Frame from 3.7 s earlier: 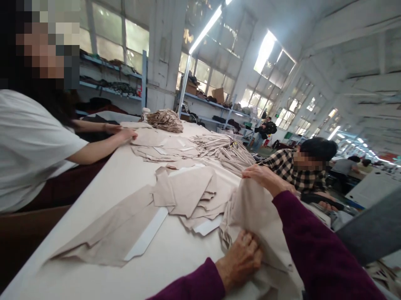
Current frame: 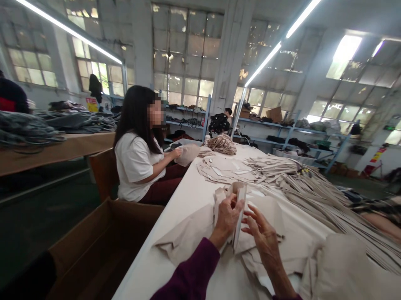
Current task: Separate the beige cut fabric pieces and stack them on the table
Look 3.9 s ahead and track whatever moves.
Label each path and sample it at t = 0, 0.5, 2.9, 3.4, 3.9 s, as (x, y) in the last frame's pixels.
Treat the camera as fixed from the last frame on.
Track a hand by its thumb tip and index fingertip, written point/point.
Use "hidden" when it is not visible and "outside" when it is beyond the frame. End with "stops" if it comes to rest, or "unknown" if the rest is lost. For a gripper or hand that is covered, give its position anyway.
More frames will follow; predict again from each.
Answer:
beige cut fabric piece: (239, 212) (238, 216) (238, 232) (245, 222) (251, 212)
left hand: (241, 199)/(241, 204) (245, 213)/(244, 212) (240, 210)/(240, 208) unknown
right hand: (251, 218)/(251, 207) (245, 223)/(240, 214) (240, 239)/(242, 232) unknown

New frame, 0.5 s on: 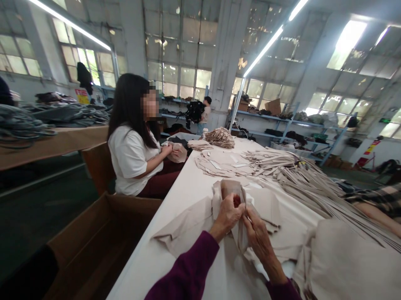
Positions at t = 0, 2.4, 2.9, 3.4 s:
beige cut fabric piece: (236, 208) (236, 223) (243, 214) (249, 204)
right hand: (242, 215)/(238, 206) (238, 230)/(240, 223) unknown

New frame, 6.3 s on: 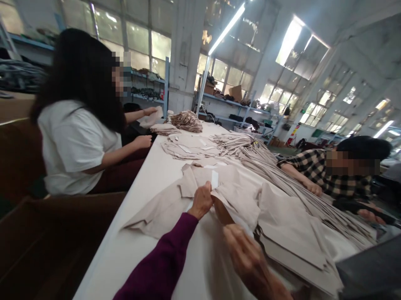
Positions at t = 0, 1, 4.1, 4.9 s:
beige cut fabric piece: (233, 198) (269, 228) (305, 226) (290, 214)
left hand: (214, 194)/(214, 193) (236, 204)/(236, 200) (256, 207)/(259, 204) (268, 211)/(273, 202)
right hand: (232, 245)/(221, 233) (256, 223)/(251, 212) unknown

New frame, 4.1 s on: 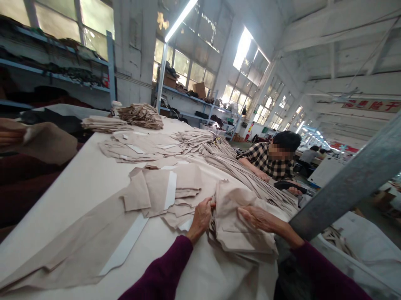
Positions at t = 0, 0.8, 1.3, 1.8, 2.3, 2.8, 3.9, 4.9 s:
beige cut fabric piece: (241, 221) (236, 205) (209, 195) stops
beige cut fabric piece: (162, 188) (162, 188) (159, 186) (155, 180) (146, 188) (135, 186) (160, 186) (152, 197)
left hand: (212, 203)/(216, 199) (224, 204)/(228, 194) (186, 200)/(179, 189) (162, 191)/(163, 190) (147, 176)/(154, 184) (158, 189)/(157, 191) (155, 186)/(160, 179) unknown

